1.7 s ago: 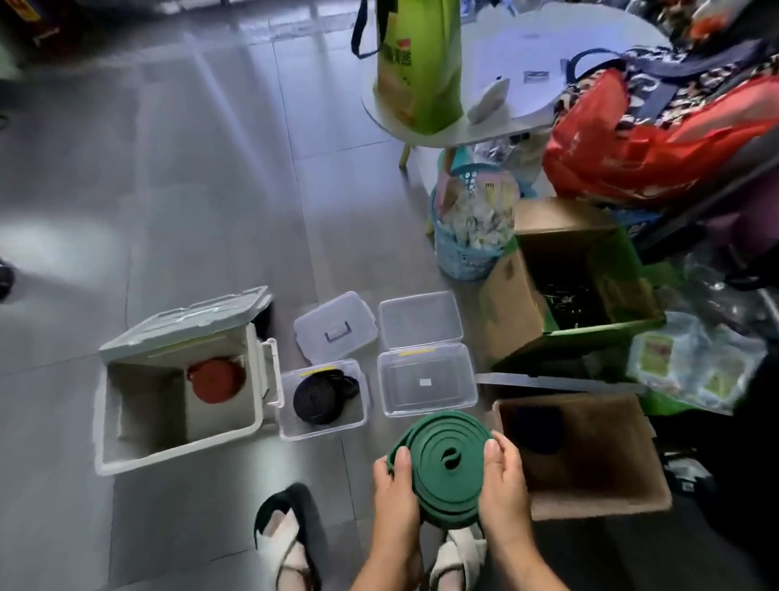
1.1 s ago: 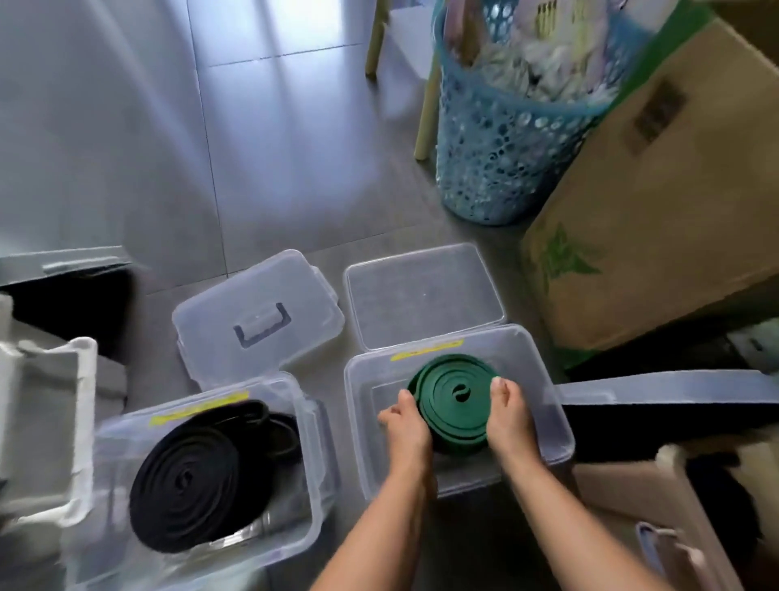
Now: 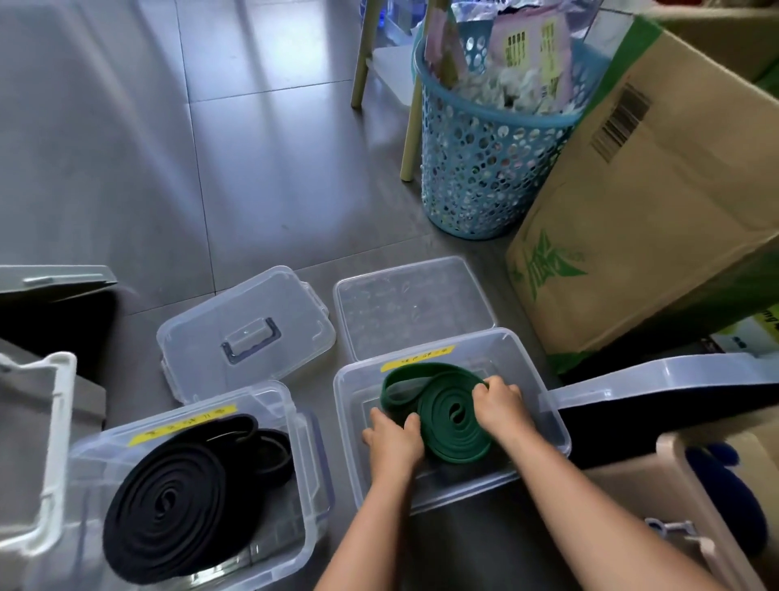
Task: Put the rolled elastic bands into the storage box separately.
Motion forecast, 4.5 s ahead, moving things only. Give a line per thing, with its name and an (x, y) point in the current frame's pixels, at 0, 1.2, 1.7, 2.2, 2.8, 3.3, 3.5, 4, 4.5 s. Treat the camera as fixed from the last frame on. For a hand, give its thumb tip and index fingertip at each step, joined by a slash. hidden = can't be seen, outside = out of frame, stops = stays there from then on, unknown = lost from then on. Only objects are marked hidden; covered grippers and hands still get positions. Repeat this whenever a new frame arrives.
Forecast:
large blue-gray lid: (669, 380) (681, 353) (661, 344) (742, 415) (742, 475) (726, 463) (724, 463) (697, 455) (697, 455)
left hand: (413, 412)/(377, 408) (690, 348)/(674, 335) outside/(731, 382) outside outside/(650, 580) outside outside/(724, 550) (547, 470)/(493, 430) (384, 418)/(350, 398)
right hand: (484, 382)/(487, 380) outside outside outside outside outside outside outside (515, 323)/(518, 329)

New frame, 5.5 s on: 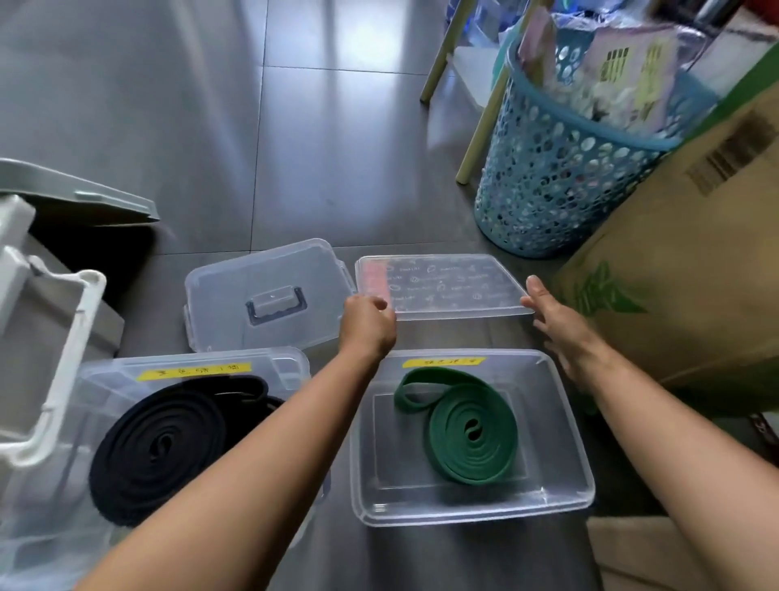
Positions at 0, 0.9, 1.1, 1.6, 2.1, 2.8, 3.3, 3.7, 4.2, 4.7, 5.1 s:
flat clear plastic lid: (444, 286) (464, 418) (460, 410) (468, 424) (460, 421) (463, 464) (471, 469) (474, 433) (490, 433) stops
shallow clear plastic box: (469, 436) (469, 436) (469, 436) (469, 436) (469, 436) (466, 479) (471, 481) (473, 443) (488, 440) stops
clear lid with dark handle: (270, 301) (270, 301) (270, 301) (270, 301) (270, 301) (270, 301) (270, 301) (270, 301) (270, 301) (280, 296) (285, 262)
left hand: (387, 308)/(392, 309) (411, 529)/(432, 539) (391, 505)/(399, 497) (392, 463)/(360, 407) (378, 432)/(348, 385) (374, 493)/(364, 527) (379, 524)/(358, 565) (394, 490)/(375, 518) (172, 352)/(163, 318) (224, 316)/(217, 318) (179, 277)/(177, 270)
right hand: (524, 281)/(505, 298) (552, 394)/(570, 378) (555, 414)/(569, 397) (584, 446)/(589, 438) (562, 390)/(549, 419) (585, 433)/(572, 454) (593, 465)/(589, 485) (588, 428)/(594, 450) (376, 364)/(392, 340) (325, 321)/(342, 314) (351, 261)/(371, 260)

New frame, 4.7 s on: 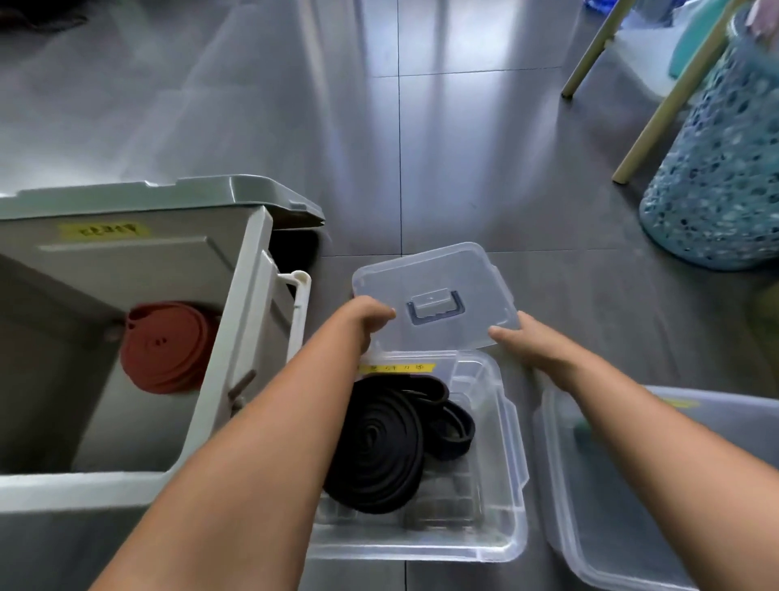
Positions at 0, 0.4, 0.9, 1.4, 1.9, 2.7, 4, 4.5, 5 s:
clear lid with dark handle: (435, 300) (464, 269) (404, 453) (445, 437) (437, 433) (435, 447) (474, 451) (420, 405) (420, 405)
clear plastic box with side latches: (414, 457) (414, 457) (414, 457) (443, 462) (439, 456) (438, 472) (450, 437) stops
large gray-green lid with white handle: (164, 197) (164, 197) (164, 197) (164, 197) (164, 197) (164, 197) (164, 197) (164, 197) (170, 220)
left hand: (391, 317)/(379, 318) (374, 279)/(365, 272) (297, 506)/(265, 437) (338, 484)/(320, 470) (331, 442)/(334, 413) (338, 442)/(349, 435) (391, 390)/(369, 342) (453, 353)/(431, 335) outside
right hand: (485, 328)/(495, 322) (547, 270)/(563, 269) (515, 463)/(545, 478) (557, 433)/(576, 400) (537, 367)/(523, 372) (536, 401)/(550, 441) (415, 335)/(437, 330) (419, 340)/(426, 360) (332, 163)/(338, 180)

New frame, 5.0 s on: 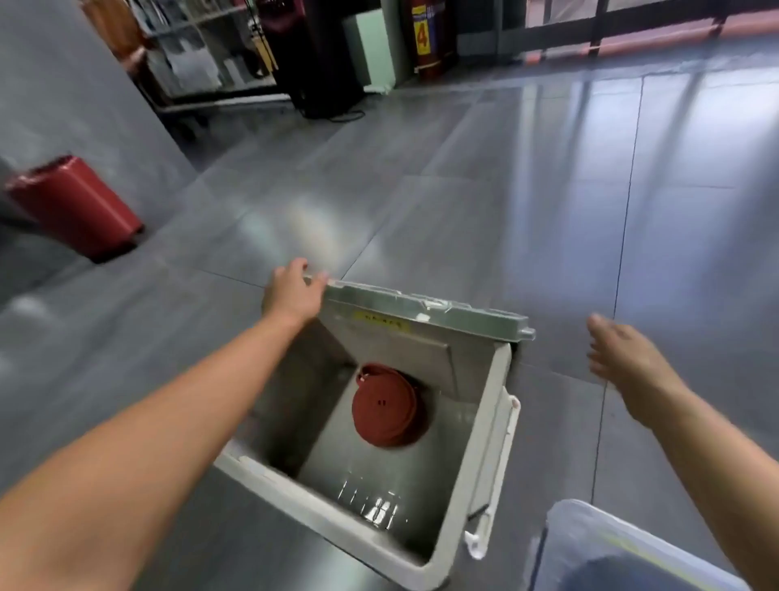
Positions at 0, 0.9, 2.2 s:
large gray-green lid with white handle: (414, 311) (324, 369) (353, 408)
left hand: (323, 271)/(305, 265) (212, 405)/(212, 360) (245, 358)/(248, 365)
right hand: (578, 317)/(572, 322) (345, 489)/(391, 428) (421, 454)/(476, 484)

